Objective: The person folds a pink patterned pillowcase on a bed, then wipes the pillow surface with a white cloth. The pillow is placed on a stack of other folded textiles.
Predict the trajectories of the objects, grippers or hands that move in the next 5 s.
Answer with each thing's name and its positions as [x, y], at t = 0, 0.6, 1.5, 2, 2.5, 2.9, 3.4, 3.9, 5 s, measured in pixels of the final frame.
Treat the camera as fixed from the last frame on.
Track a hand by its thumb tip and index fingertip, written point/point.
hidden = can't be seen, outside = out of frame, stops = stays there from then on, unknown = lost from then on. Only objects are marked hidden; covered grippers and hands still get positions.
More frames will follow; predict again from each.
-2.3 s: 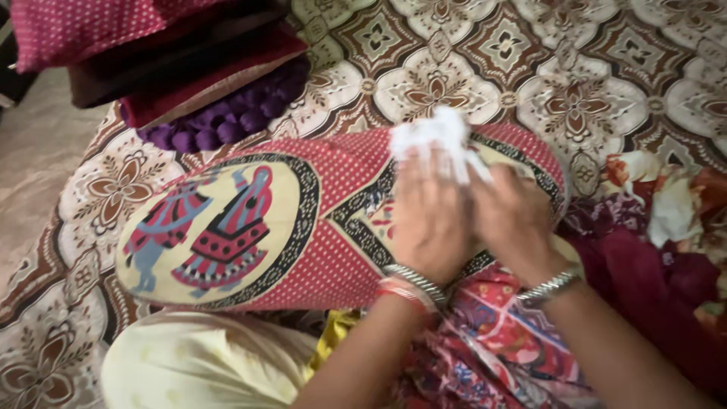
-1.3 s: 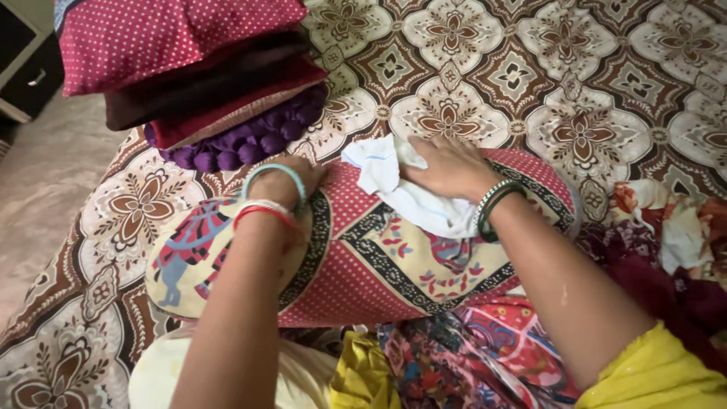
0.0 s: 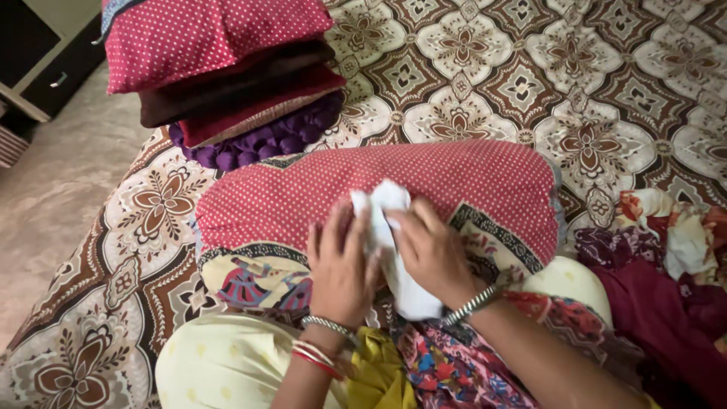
white wiping cloth: [392, 244] [450, 173] [385, 173] [535, 147] [493, 154] [385, 172] [196, 232] [211, 227] [346, 237]
left hand: [378, 250]/[361, 207] [456, 212]/[454, 191] [394, 213]/[386, 178] [576, 175]/[573, 147] [493, 174]/[485, 148] [368, 173]/[361, 153] [172, 267]/[174, 246] [163, 286]/[159, 247] [312, 264]/[265, 232]
right hand: [397, 228]/[391, 209] [462, 198]/[475, 208] [405, 195]/[394, 169] [578, 174]/[586, 156] [486, 187]/[492, 154] [378, 167]/[371, 151] [159, 262]/[149, 244] [252, 204]/[247, 200] [388, 232]/[396, 174]

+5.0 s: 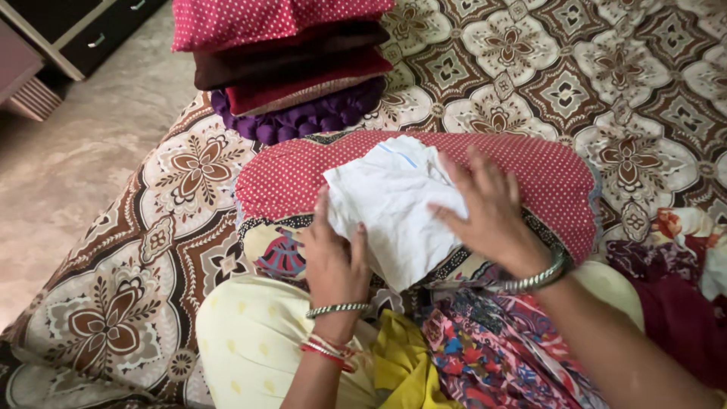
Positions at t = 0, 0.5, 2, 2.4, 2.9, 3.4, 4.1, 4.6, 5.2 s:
white wiping cloth: [395, 207] [412, 187] [400, 160] [257, 182] [421, 118] [367, 137] [260, 141] [377, 125] [547, 145]
left hand: [362, 227]/[323, 192] [413, 229]/[406, 182] [394, 190]/[393, 189] [258, 209]/[255, 200] [418, 141]/[408, 103] [377, 147]/[355, 124] [268, 148]/[261, 140] [393, 136]/[382, 127] [580, 169]/[564, 151]
right hand: [433, 207]/[447, 153] [442, 205]/[452, 159] [408, 174]/[407, 157] [263, 192]/[253, 179] [435, 143]/[433, 106] [385, 150]/[380, 133] [276, 156]/[280, 158] [402, 137]/[400, 137] [576, 174]/[570, 157]

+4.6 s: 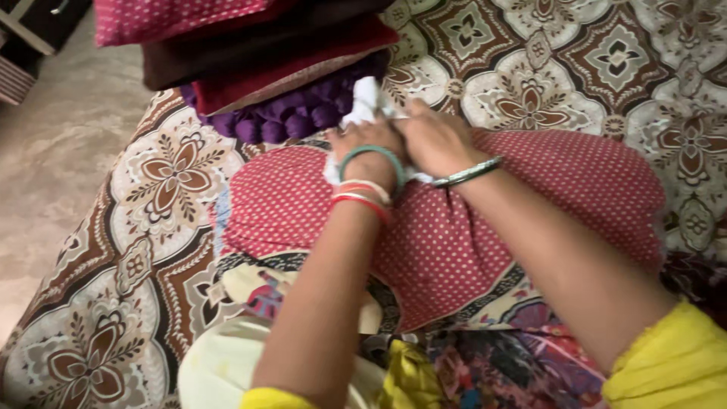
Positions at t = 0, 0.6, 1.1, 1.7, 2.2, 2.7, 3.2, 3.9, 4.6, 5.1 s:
white wiping cloth: [369, 119] [590, 138] [553, 108] [506, 177] [704, 181] [364, 129] [547, 119] [508, 137] [270, 163] [321, 138]
left hand: [390, 133]/[376, 120] [634, 173]/[612, 146] [561, 190]/[555, 164] [510, 225]/[503, 187] [686, 258]/[698, 204] [377, 154]/[365, 122] [592, 158]/[566, 141] [528, 157]/[522, 148] [262, 173]/[262, 176] [323, 170]/[313, 164]
right hand: [402, 135]/[399, 132] [626, 176]/[619, 153] [585, 169]/[574, 160] [533, 229]/[516, 196] [702, 230]/[699, 206] [396, 147]/[389, 143] [571, 148]/[574, 136] [520, 152]/[519, 146] [272, 159]/[263, 155] [364, 147]/[343, 136]

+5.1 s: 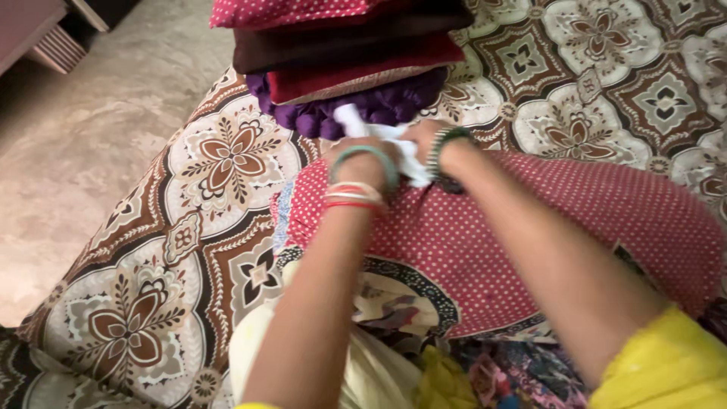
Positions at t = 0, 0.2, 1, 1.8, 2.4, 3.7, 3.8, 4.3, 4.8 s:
pink patterned bolster pillow: [491, 244] [491, 244] [514, 267] [531, 264] [527, 290] stops
white wiping cloth: [384, 139] [494, 161] [519, 189] [555, 301] [601, 242] [658, 205] outside [652, 260] [595, 238]
left hand: [386, 167]/[374, 161] [496, 167]/[481, 156] [479, 170]/[476, 153] [503, 311]/[510, 287] [580, 302]/[576, 249] [666, 240]/[658, 228] outside [608, 326]/[644, 290] [563, 299]/[569, 261]
right hand: [421, 153]/[401, 140] [516, 161]/[494, 153] [527, 168]/[554, 156] [576, 314]/[613, 312] [616, 271]/[614, 240] [679, 234]/[669, 223] outside [666, 311]/[653, 278] [610, 300]/[611, 289]

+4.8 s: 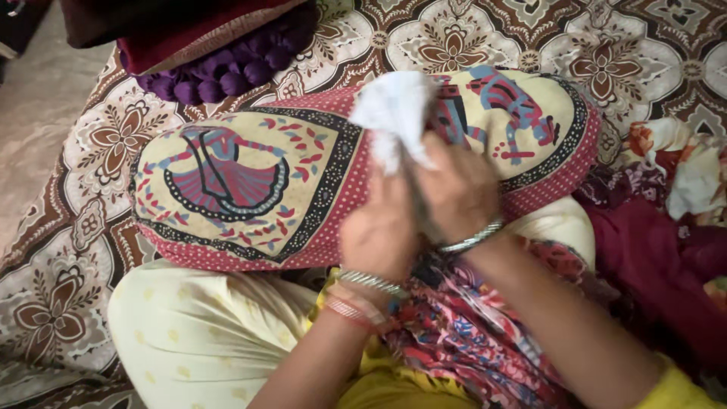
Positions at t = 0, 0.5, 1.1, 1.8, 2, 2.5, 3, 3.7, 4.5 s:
white wiping cloth: [395, 119] [664, 73] [350, 101] [173, 173] [186, 167] [435, 88] [656, 99] [423, 136] [508, 106]
left hand: [396, 185]/[387, 149] [621, 144]/[628, 123] [346, 138]/[342, 133] [158, 203]/[144, 166] [173, 197]/[164, 161] [451, 116]/[441, 103] [646, 178]/[663, 152] [448, 200]/[439, 163] [313, 160]/[290, 128]
right hand: [415, 170]/[416, 161] [620, 119]/[638, 107] [367, 126]/[356, 102] [144, 184]/[164, 176] [169, 167]/[194, 164] [461, 99]/[478, 95] [662, 103]/[675, 83] [456, 171]/[466, 167] [511, 130]/[513, 124]

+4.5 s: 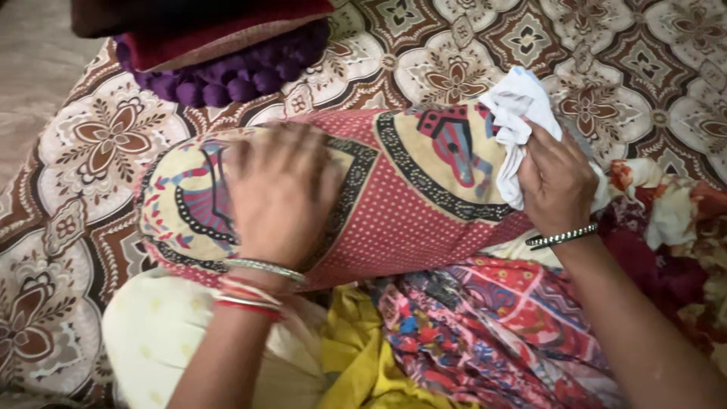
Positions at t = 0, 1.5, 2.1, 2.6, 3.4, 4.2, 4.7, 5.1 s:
pink patterned bolster pillow: [366, 195] [366, 207] [370, 205] [374, 192] [373, 194] [378, 167] stops
white wiping cloth: [525, 127] [485, 109] [482, 118] [466, 99] [516, 143] [381, 124] [521, 134] [369, 95]
left hand: [336, 164]/[315, 128] [157, 188]/[140, 158] [325, 153]/[309, 127] [342, 113]/[307, 105] [326, 124]/[325, 123] [337, 179]/[328, 140] [358, 176]/[338, 138] [381, 158]/[350, 110]
right hand: [526, 150]/[528, 144] [487, 111]/[504, 108] [498, 131]/[510, 132] [430, 123]/[444, 86] [425, 133]/[420, 131] [383, 145]/[384, 117] [524, 152]/[542, 144] [389, 157]/[394, 123]

